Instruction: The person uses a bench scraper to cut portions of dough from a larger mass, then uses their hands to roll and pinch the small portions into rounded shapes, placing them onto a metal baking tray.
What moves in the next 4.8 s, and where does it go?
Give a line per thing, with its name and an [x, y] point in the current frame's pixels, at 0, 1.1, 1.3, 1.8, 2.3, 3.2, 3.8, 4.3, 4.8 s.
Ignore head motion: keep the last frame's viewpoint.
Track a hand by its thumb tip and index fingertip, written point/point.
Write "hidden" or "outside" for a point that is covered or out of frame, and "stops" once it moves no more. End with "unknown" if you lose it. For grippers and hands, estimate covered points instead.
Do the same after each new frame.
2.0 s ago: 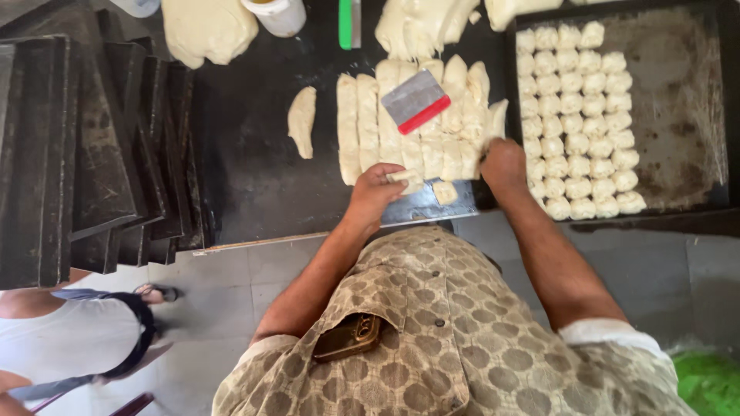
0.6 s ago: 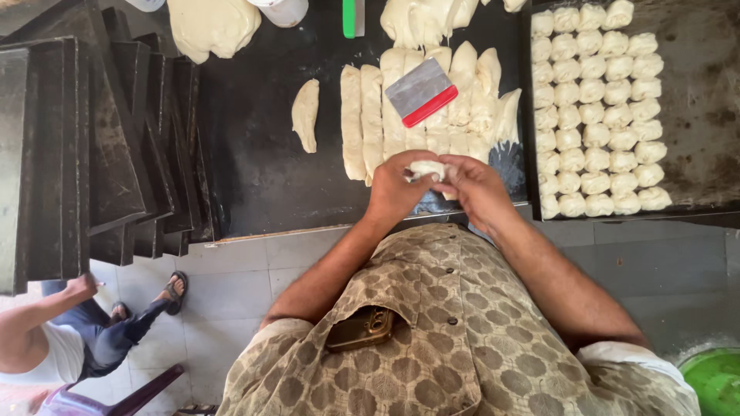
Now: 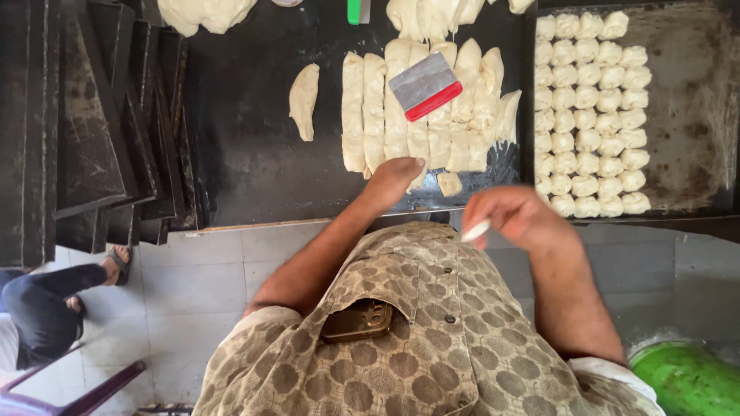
small dough portion: [416, 176] [466, 165] [506, 152] [707, 12] hidden hidden hidden hidden hidden
small dough portion: [450, 184] [450, 184] [450, 184] [450, 184] [450, 184] [406, 181] [441, 175] [451, 171] [450, 165]
tapered dough scrap: [506, 118] [506, 118] [506, 118] [506, 118] [506, 118] [521, 105] [518, 111] [520, 121] [520, 121]
left hand: [424, 162]/[420, 172] [453, 177]/[466, 167] [442, 161]/[445, 149] [389, 173]/[390, 169] [414, 164]/[413, 156] [410, 181]/[409, 171] [439, 178]/[437, 167] [442, 171]/[441, 159] [443, 168]/[439, 151]
right hand: [505, 226]/[484, 226] [468, 176]/[475, 157] [508, 158]/[522, 136] [729, 7]/[730, 10] [493, 164]/[501, 174] [506, 136]/[506, 126] [506, 138]/[504, 136] [464, 172]/[465, 160] [453, 187]/[458, 169]

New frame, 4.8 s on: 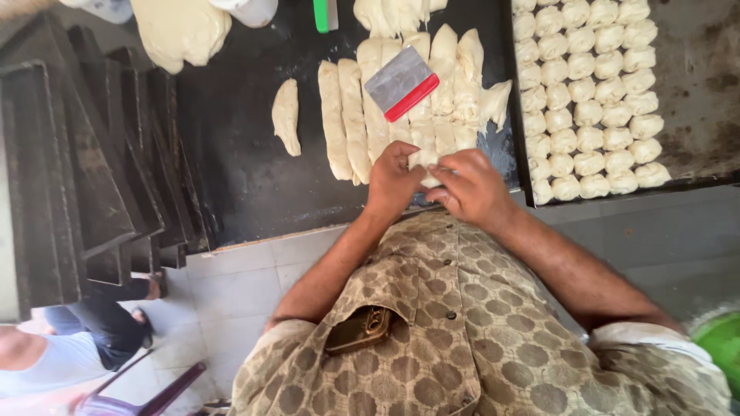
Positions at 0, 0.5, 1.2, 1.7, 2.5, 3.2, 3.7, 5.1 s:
red-handled bench scraper: [401, 84] [401, 84] [401, 84] [401, 84] [401, 84] [401, 84] [425, 80] [464, 69]
small dough portion: [425, 169] [438, 162] [411, 170] [417, 176] [579, 78] outside outside hidden
long dough strip: [333, 120] [333, 120] [333, 120] [333, 120] [333, 120] [333, 120] [358, 119] [500, 172]
left hand: [425, 169]/[419, 152] [443, 168]/[442, 148] [420, 178]/[417, 158] [427, 173]/[425, 155] [413, 162]/[415, 151] [390, 171]/[391, 164] [372, 177]/[372, 170] [430, 197]/[432, 181]
right hand: [432, 190]/[434, 172] [452, 161]/[449, 147] [479, 144]/[455, 155] [434, 174]/[433, 169] [568, 92]/[592, 73] outside [421, 115]/[418, 98] [609, 151]/[608, 131]

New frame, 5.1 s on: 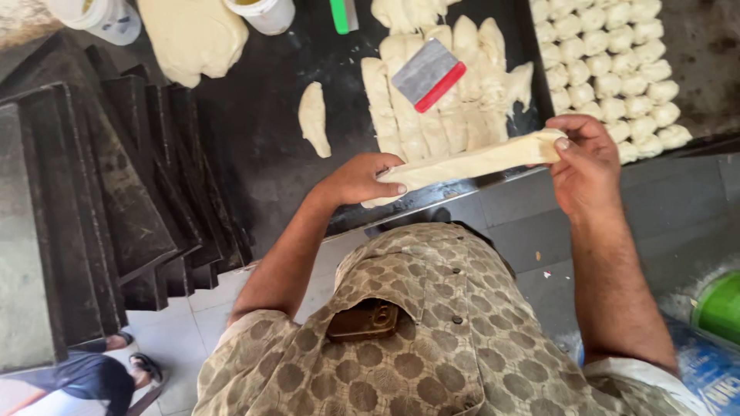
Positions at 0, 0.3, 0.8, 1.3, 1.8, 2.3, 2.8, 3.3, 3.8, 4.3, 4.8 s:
red-handled bench scraper: [429, 75] [429, 75] [429, 75] [429, 75] [429, 75] [429, 75] [454, 60] [433, 141] [458, 127] [492, 109] [508, 118]
long dough strip: [465, 165] [459, 175] [471, 160] [508, 139] [506, 133] [461, 114] stops
small dough portion: hidden hidden hidden hidden hidden hidden hidden [366, 127] [366, 127] [366, 127] [342, 153]
left hand: [399, 191]/[401, 175] [411, 189]/[405, 176] [401, 187]/[398, 177] [416, 176]/[414, 162] [391, 175]/[389, 164] [304, 213]/[298, 207] [312, 203]/[307, 199] [338, 173]/[334, 168] [337, 175]/[334, 172] [339, 171]/[337, 168] [331, 177]/[312, 162]
right hand: [561, 144]/[559, 125] [517, 168]/[515, 156] [477, 190]/[461, 171] [464, 183]/[449, 161] [431, 192]/[407, 172] [425, 118]/[412, 104] [456, 68]/[454, 50] [436, 126]/[436, 110] [464, 118]/[463, 106] [495, 106]/[497, 92] [506, 107]/[514, 90]

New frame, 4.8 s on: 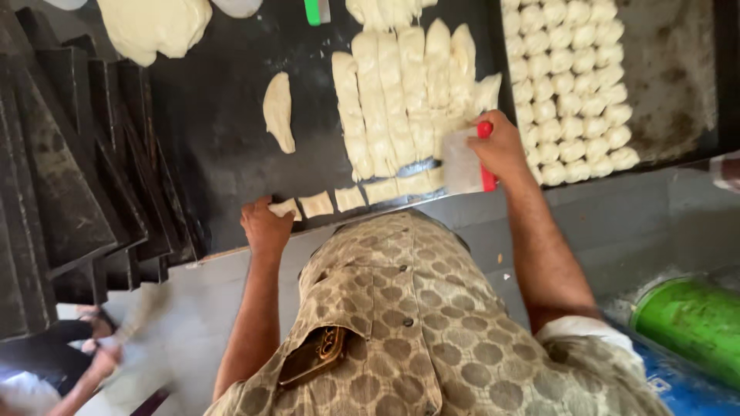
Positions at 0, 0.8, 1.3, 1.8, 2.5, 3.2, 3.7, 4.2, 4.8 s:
red-handled bench scraper: [468, 159] [390, 64] stops
small dough portion: [349, 199] [349, 199] [283, 217] [298, 191] [334, 185] [344, 178] [340, 174] [381, 172] [404, 165]
small dough portion: [284, 209] [279, 223] [276, 217] stops
tapered dough scrap: [488, 92] [477, 102] [455, 116] [461, 132] [455, 126] stops
left hand: [291, 210]/[271, 194] [282, 224]/[271, 207] [325, 206]/[319, 196] [344, 177]/[338, 157] [371, 185]/[363, 169] [366, 176]/[362, 146] [362, 166]/[352, 171] [387, 184]/[382, 141] [393, 176]/[402, 160]
right hand: [471, 139]/[478, 122] [472, 124]/[470, 109] [447, 136]/[446, 136] [446, 158]/[453, 145] [375, 171]/[373, 160] [378, 170]/[375, 158] [405, 237]/[398, 230] [398, 162]/[404, 160] [402, 180]/[407, 160]

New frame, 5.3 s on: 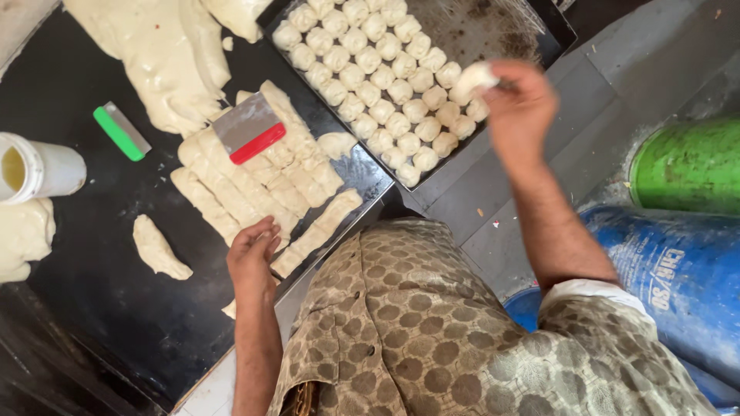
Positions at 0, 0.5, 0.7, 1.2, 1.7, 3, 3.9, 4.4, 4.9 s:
small dough portion: [473, 81] [479, 96] stops
small dough portion: [230, 310] [230, 310] [255, 292] [225, 268] [258, 237] [266, 235] [275, 236] [295, 221] [457, 76]
tapered dough scrap: [336, 144] [336, 144] [336, 144] [315, 140] [304, 160] stops
left hand: [267, 232]/[268, 224] [243, 265]/[235, 259] [255, 290]/[232, 285] [238, 269]/[225, 265] [270, 238]/[259, 226] [278, 242]/[241, 222] [297, 234]/[277, 212] [299, 223]/[302, 200] [265, 238]/[266, 228]
right hand: [479, 91]/[492, 73] [540, 64]/[536, 62] [489, 88]/[488, 86] [326, 161]/[322, 152] [293, 178]/[292, 171] [290, 221]/[282, 208] [289, 219]/[289, 214] [306, 227]/[296, 216] [465, 82]/[476, 74]

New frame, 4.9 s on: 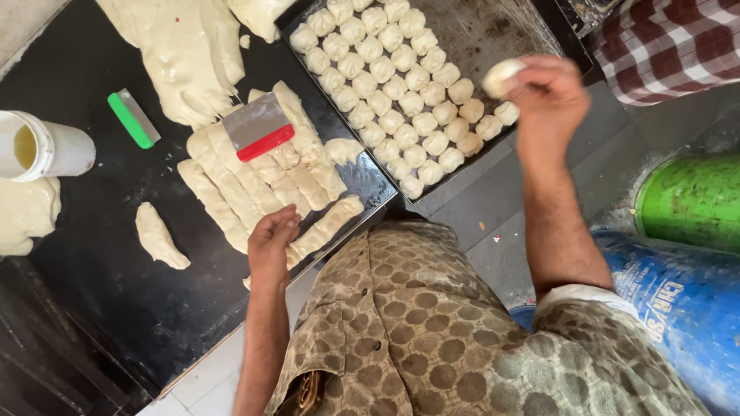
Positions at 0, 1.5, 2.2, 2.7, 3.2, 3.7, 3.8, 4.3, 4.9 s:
small dough portion: [503, 77] [493, 90] stops
small dough portion: [249, 282] [268, 250] [266, 253] [256, 267] [268, 256] [263, 253] [274, 254] [259, 248] [288, 225]
left hand: [291, 222]/[292, 212] [280, 241]/[272, 236] [300, 236]/[292, 225] [292, 242]/[286, 221] [297, 234]/[297, 212] [301, 237]/[277, 209] [306, 239]/[296, 219] [301, 236]/[281, 205] [305, 209]/[307, 193]
right hand: [507, 85]/[520, 78] [351, 164]/[350, 154] [371, 170]/[367, 165] [296, 235]/[289, 216] [306, 240]/[291, 239] [309, 219]/[306, 207] [310, 225]/[310, 217] [314, 184]/[321, 178] [321, 228]/[306, 219]

